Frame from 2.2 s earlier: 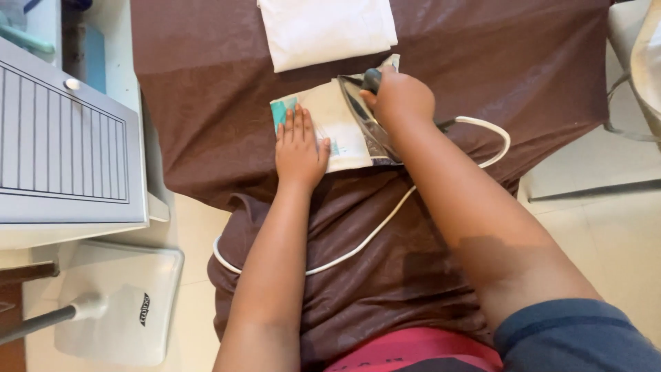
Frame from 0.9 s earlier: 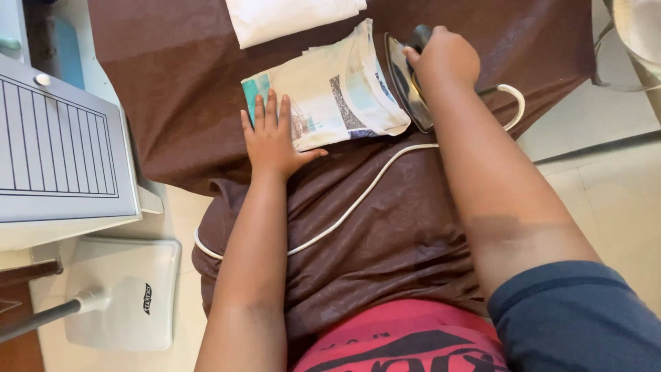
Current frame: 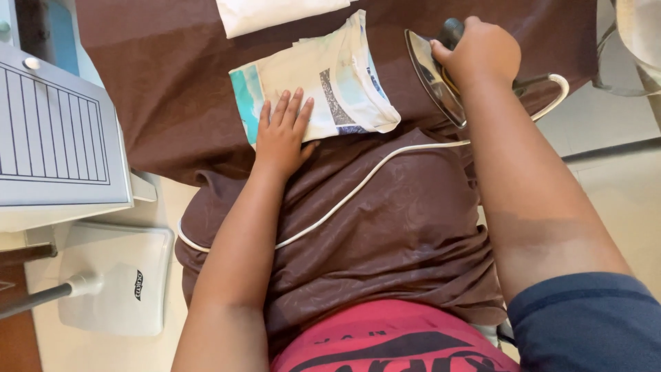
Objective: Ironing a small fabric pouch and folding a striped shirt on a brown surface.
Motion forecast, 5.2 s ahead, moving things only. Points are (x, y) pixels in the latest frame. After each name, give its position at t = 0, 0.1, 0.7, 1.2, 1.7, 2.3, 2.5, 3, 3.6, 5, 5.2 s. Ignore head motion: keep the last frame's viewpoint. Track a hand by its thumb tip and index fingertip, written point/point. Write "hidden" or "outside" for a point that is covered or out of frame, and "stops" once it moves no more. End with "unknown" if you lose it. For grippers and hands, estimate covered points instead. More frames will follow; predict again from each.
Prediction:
clothes iron with white cord: (442, 76) (442, 77) (441, 77) (441, 77) (442, 77) (443, 76) (442, 76) (444, 75) (325, 89) (311, 121) (312, 123)
left hand: (315, 144)/(311, 99) (312, 142)/(311, 99) (309, 140)/(311, 100) (312, 140)/(311, 100) (296, 128)/(311, 100) (312, 139)/(324, 107) (310, 137)/(324, 108) (279, 135)/(250, 101) (262, 151)/(256, 161) (255, 164)/(259, 166) (255, 164)/(259, 166)
right hand: (433, 41)/(468, 42) (433, 42)/(468, 41) (431, 44)/(467, 43) (432, 44)/(467, 43) (432, 44)/(467, 41) (431, 43)/(467, 41) (432, 43)/(467, 41) (437, 52)/(473, 54) (308, 91)/(337, 70) (301, 141)/(315, 116) (302, 145)/(315, 120)

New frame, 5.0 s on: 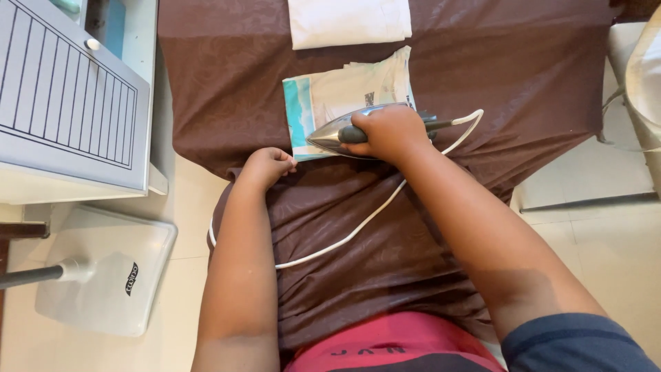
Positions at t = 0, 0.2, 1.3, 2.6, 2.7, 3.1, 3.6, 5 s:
clothes iron with white cord: (359, 132) (360, 134) (350, 133) (332, 107) (332, 105) (333, 97) (338, 93) (399, 47)
left hand: (293, 166)/(295, 168) (293, 166)/(295, 168) (297, 154)/(296, 161) (300, 156)/(302, 167) (301, 154)/(301, 167) (305, 153)/(293, 165) (304, 153)/(297, 167) (306, 159)/(292, 170)
right hand: (348, 148)/(363, 128) (348, 153)/(362, 132) (328, 136)/(350, 121) (312, 97)/(336, 85) (309, 89)/(336, 79) (309, 80)/(335, 74) (314, 75)/(342, 70) (397, 30)/(431, 33)

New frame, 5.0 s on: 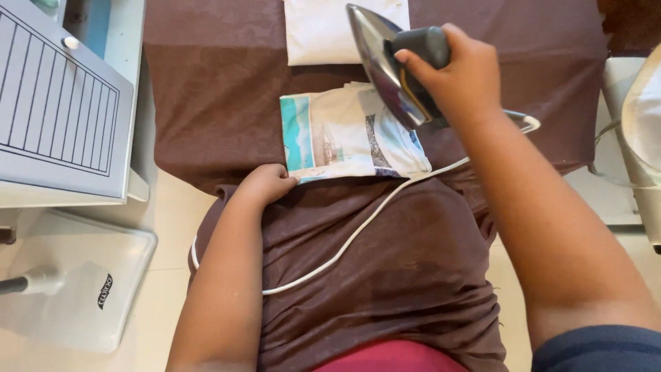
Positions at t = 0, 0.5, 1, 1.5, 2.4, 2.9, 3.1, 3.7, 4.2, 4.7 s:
clothes iron with white cord: (401, 70) (415, 124) (418, 118) (457, 136) (542, 80) (532, 95) stops
left hand: (297, 180)/(283, 190) (339, 144)/(323, 115) (333, 142)/(319, 110) (333, 143)/(318, 111) (330, 146)/(317, 112) (330, 147)/(318, 114) (332, 148)/(319, 115) (331, 151)/(318, 116) (368, 125)/(367, 116) (386, 111)/(385, 115)
right hand: (400, 54)/(436, 60) (406, 107)/(434, 111) (414, 87)/(440, 92) (451, 104)/(478, 111) (567, 94)/(556, 90) (524, 124)/(547, 142) (448, 132)/(456, 132) (391, 124)/(395, 115) (392, 121)/(402, 119) (399, 117)/(396, 119)

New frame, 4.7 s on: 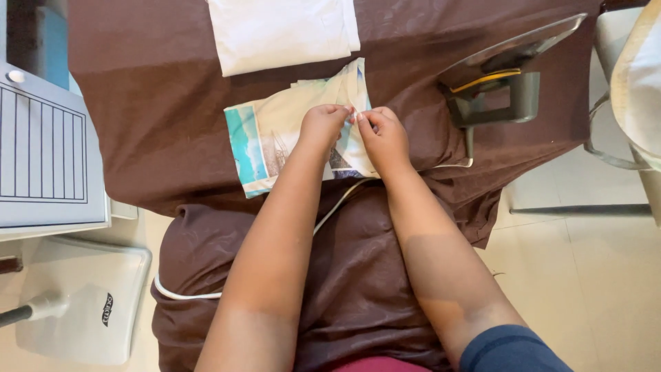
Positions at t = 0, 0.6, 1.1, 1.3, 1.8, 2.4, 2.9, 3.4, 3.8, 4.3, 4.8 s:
clothes iron with white cord: (500, 79) (500, 79) (500, 79) (500, 79) (500, 79) (500, 79) (500, 79) (500, 79) (487, 81) (308, 158) (320, 171)
left hand: (349, 109)/(350, 112) (349, 111)/(349, 114) (351, 115)/(353, 115) (352, 115)/(353, 115) (352, 115)/(349, 116) (341, 101)/(343, 99) (348, 102)/(342, 101) (344, 151)/(330, 122) (280, 174)/(266, 145) (252, 162)/(233, 135) (258, 167)/(249, 136)
right hand: (359, 116)/(357, 118) (356, 124)/(362, 124) (358, 125)/(361, 121) (358, 123)/(356, 117) (353, 123)/(357, 125) (359, 127)/(364, 127) (364, 138)/(360, 126) (432, 132)/(470, 122) (502, 89)/(511, 87) (290, 141)/(324, 130) (298, 149)/(329, 142)

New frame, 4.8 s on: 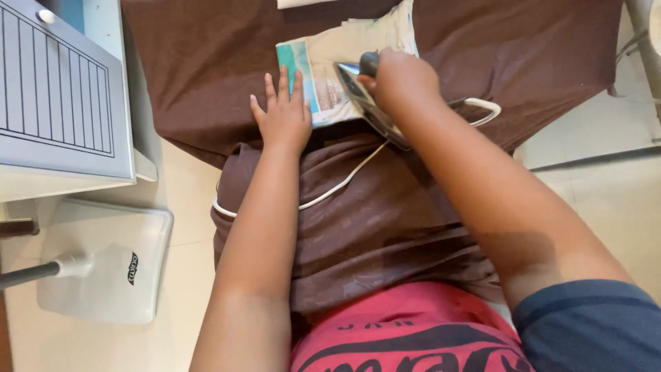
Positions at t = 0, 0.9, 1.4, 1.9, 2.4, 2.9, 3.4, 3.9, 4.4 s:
clothes iron with white cord: (376, 99) (463, 94) (466, 91) (463, 93) (364, 66) (355, 92) (362, 98) (366, 96) (365, 93)
left hand: (306, 104)/(298, 72) (401, 111)/(397, 102) (395, 104)/(402, 101) (382, 116)/(372, 107) (299, 116)/(275, 116) (308, 135)/(284, 108) (305, 138)/(289, 109) (302, 121)/(301, 94) (290, 130)/(288, 90)
right hand: (356, 77)/(384, 71) (471, 66)/(495, 83) (477, 63)/(496, 80) (474, 65)/(495, 84) (349, 80)/(374, 50) (345, 103)/(367, 75) (354, 109)/(376, 83) (356, 103)/(381, 81) (350, 98)/(377, 74)

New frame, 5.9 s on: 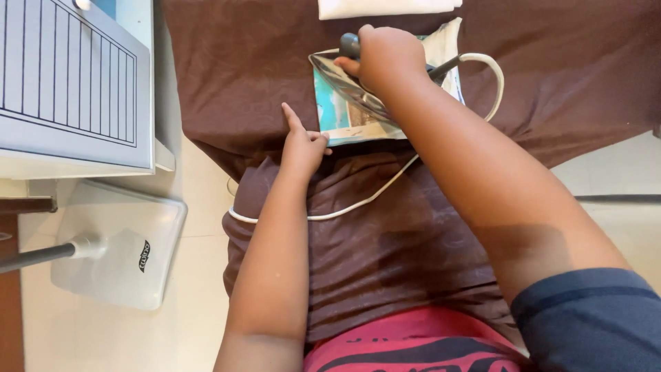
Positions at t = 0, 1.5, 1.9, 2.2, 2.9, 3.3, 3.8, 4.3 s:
clothes iron with white cord: (366, 81) (452, 103) (473, 99) (480, 95) (512, 93) (536, 97) (598, 36) (588, 19)
left hand: (325, 135)/(279, 106) (322, 148)/(323, 104) (325, 147)/(321, 106) (324, 147)/(320, 105) (326, 146)/(321, 105) (324, 145)/(321, 104) (326, 124)/(321, 103) (325, 121)/(308, 98)
right hand: (334, 60)/(371, 52) (441, 83)/(480, 80) (468, 74)/(505, 75) (474, 68)/(509, 72) (507, 65)/(543, 66) (533, 68)/(573, 73) outside (595, 51)/(586, 45)

